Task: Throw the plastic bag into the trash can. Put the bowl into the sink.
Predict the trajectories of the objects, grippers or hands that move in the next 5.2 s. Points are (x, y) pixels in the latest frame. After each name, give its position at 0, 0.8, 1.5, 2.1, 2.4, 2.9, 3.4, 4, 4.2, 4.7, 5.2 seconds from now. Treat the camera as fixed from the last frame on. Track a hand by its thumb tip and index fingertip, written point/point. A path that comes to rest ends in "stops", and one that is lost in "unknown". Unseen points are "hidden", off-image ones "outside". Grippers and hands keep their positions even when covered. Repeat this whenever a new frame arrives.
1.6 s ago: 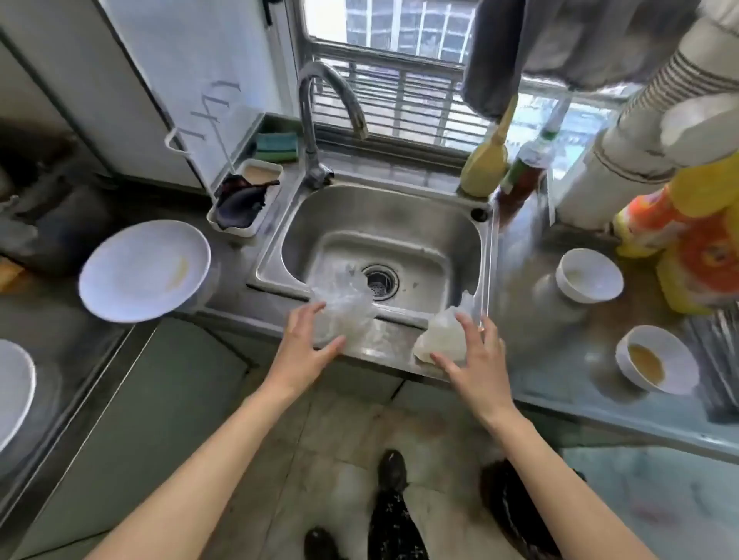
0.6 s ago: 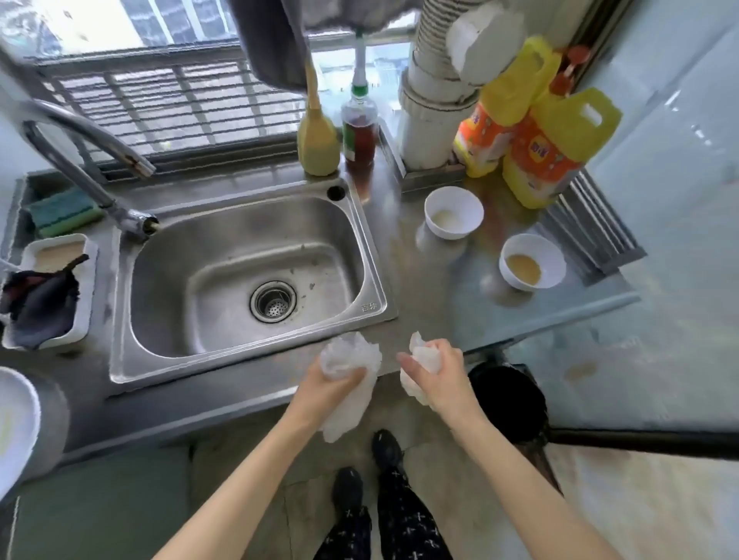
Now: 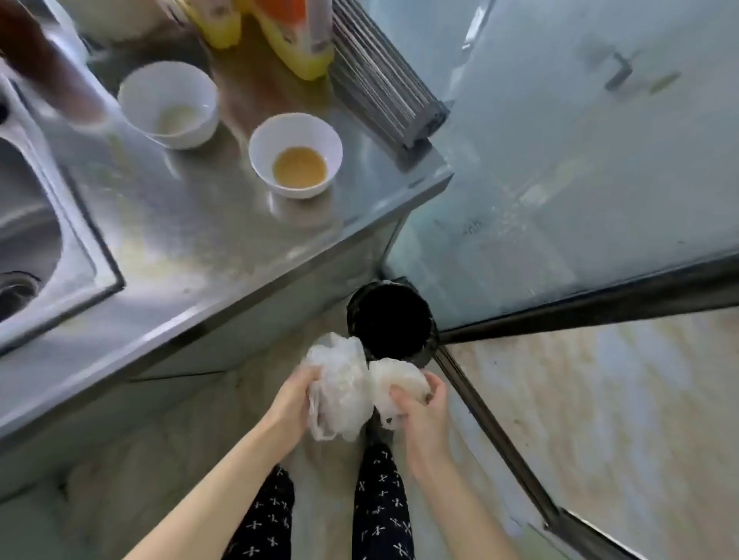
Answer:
clear crumpled plastic bag: (338, 387) (375, 353) (386, 319) (386, 319) hidden hidden hidden hidden hidden hidden hidden
small white plastic bag: (396, 387) (397, 306) hidden hidden hidden hidden hidden hidden hidden hidden hidden
small white bowl with pale residue: (169, 104) (169, 104) (169, 104) (169, 104) (169, 104) (169, 104) (167, 99) outside outside outside outside
small white bowl with brown sauce: (296, 155) (296, 155) (296, 155) (296, 155) (296, 155) (296, 155) (291, 140) (172, 142) (75, 182) outside outside
left hand: (322, 367)/(339, 367) (374, 342)/(365, 339) (361, 354)/(358, 349) (331, 415)/(323, 402) (265, 404)/(263, 392) (170, 192)/(169, 187) (165, 127)/(155, 136) (10, 235)/outside outside outside outside
right hand: (390, 392)/(414, 372) (380, 337)/(381, 328) (405, 331)/(410, 325) (404, 368)/(399, 360) (363, 328)/(356, 322) (299, 176)/(321, 171) (308, 163)/(324, 144) (208, 149)/(203, 123) (119, 187)/(107, 160) outside outside

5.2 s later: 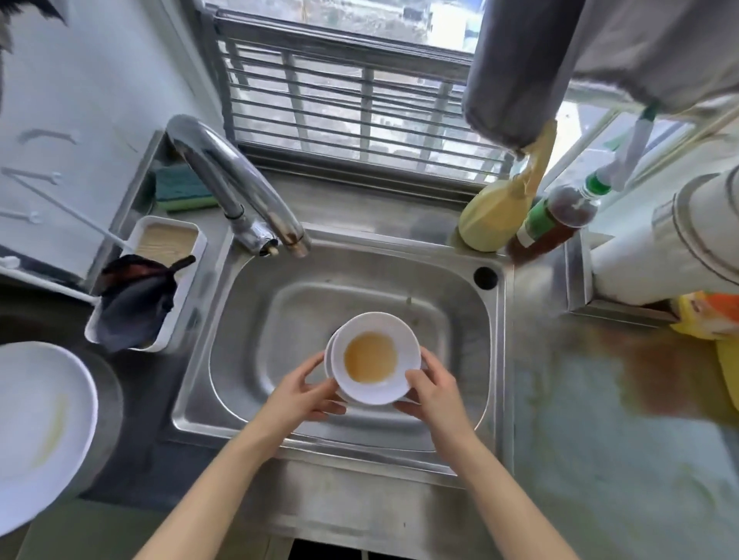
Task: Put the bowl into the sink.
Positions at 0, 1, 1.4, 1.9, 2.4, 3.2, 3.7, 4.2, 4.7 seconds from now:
small white bowl with brown sauce: (375, 358) (409, 332) (401, 333) stops
white plate with a sauce smear: (35, 430) (35, 430) (35, 430) (35, 430) (35, 430) outside outside outside outside
left hand: (344, 376)/(337, 352) (391, 334)/(393, 324) (372, 350)/(366, 344) (290, 557)/(298, 543) outside outside outside outside outside
right hand: (404, 374)/(397, 345) (425, 343)/(430, 331) (421, 361)/(427, 352) (371, 492)/(361, 483) (137, 533)/(130, 514) (65, 428)/(52, 428) outside outside outside

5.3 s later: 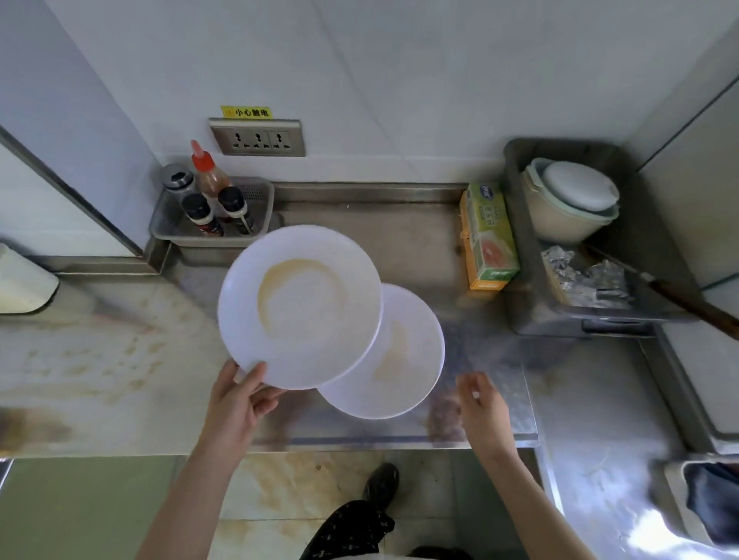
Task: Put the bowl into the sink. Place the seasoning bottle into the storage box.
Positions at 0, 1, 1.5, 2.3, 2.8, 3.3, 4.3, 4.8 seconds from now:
white plate with a brown arc stain: (300, 306) (374, 350) (412, 369) outside outside outside outside outside
left hand: (266, 364)/(260, 346) (324, 366)/(304, 333) (361, 385)/(351, 337) outside outside outside outside outside
right hand: (461, 379)/(455, 387) (434, 370)/(447, 352) (475, 412)/(475, 373) outside outside outside outside outside

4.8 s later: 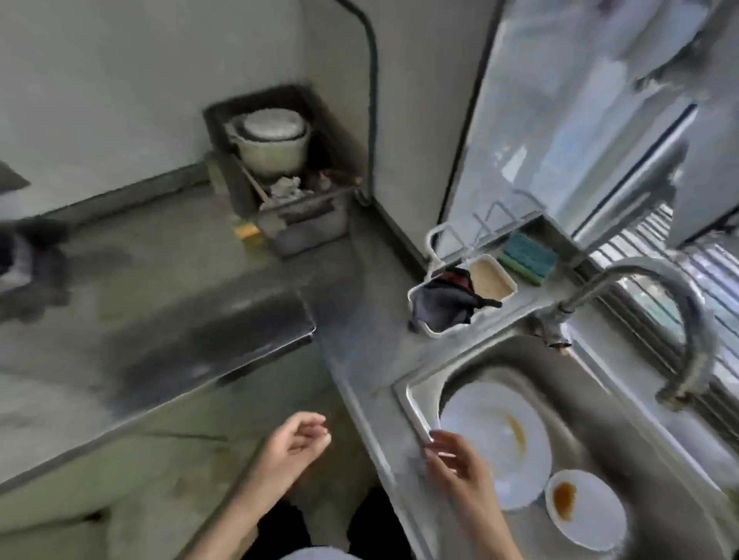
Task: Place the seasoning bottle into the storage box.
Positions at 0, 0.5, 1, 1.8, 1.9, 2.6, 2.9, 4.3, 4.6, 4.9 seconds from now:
left hand: (330, 446)/(327, 428) outside outside outside outside outside outside outside outside outside
right hand: (422, 460)/(423, 444) (173, 465)/(159, 464) outside outside outside outside outside outside outside outside

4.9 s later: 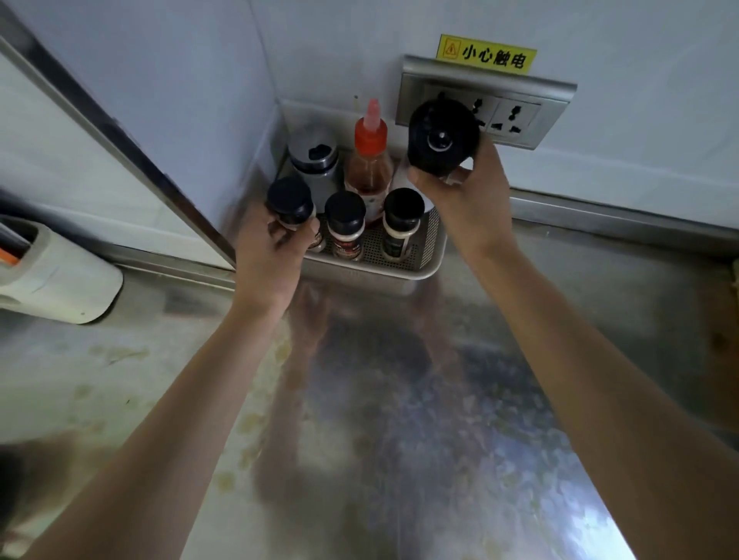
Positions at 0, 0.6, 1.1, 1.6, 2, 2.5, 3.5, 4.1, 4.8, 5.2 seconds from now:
small spice jar with black cap: (294, 210) (291, 211) (302, 193) (292, 188) stops
salt grinder with black top: (436, 148) (421, 171) stops
black-capped spice jar with red label: (345, 224) (345, 224) (345, 224) (340, 220) (297, 221) (316, 215) hidden hidden hidden (312, 216)
black-capped spice jar with dark label: (401, 223) (401, 223) (382, 219) (380, 217) (353, 213) (355, 203) hidden hidden hidden (353, 210)
left hand: (314, 223)/(300, 206) (311, 226)/(296, 205) (316, 208)/(297, 186) (358, 230)/(325, 197) (315, 228)/(284, 201) (334, 224)/(299, 194) outside outside unknown
right hand: (406, 168)/(441, 134) (416, 198)/(441, 174) (371, 233)/(391, 197) (372, 227)/(389, 194) (349, 227)/(363, 192) (354, 226)/(369, 216) outside outside outside outside

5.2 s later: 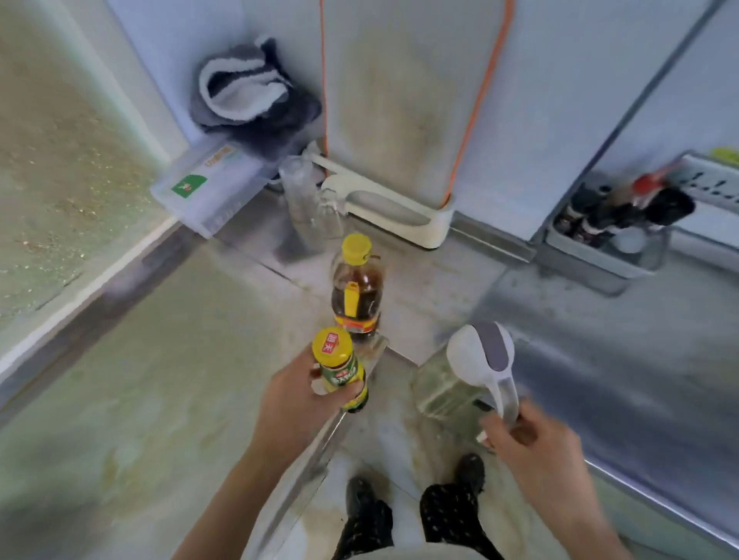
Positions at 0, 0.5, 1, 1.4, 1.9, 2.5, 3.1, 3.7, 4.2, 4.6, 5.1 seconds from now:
slim sauce bottle with yellow-green label: (339, 368) (572, 313) (676, 223) (673, 214) (658, 224) stops
glass oil jug with white lid: (465, 372) (713, 345) outside outside (732, 244) (731, 231) (706, 244) stops
large soy sauce bottle with yellow cap: (357, 289) (357, 289) (357, 289) (357, 289) (357, 289) (357, 289) (357, 289) (365, 286) (544, 281) (670, 320) outside
left hand: (362, 386)/(345, 354) (590, 338)/(587, 309) (700, 239)/(672, 215) (689, 230)/(664, 209) (673, 239)/(651, 212) (661, 253)/(649, 233) (416, 354)/(396, 348) (368, 294)/(365, 293) (558, 279)/(543, 279) (698, 325)/(697, 318) outside
right hand: (481, 420)/(490, 436) (718, 388)/(721, 408) outside outside outside/(736, 273) (721, 243)/(725, 248) (491, 324)/(491, 310) (425, 318)/(427, 304) (556, 345)/(573, 331) (707, 388)/(720, 381) outside

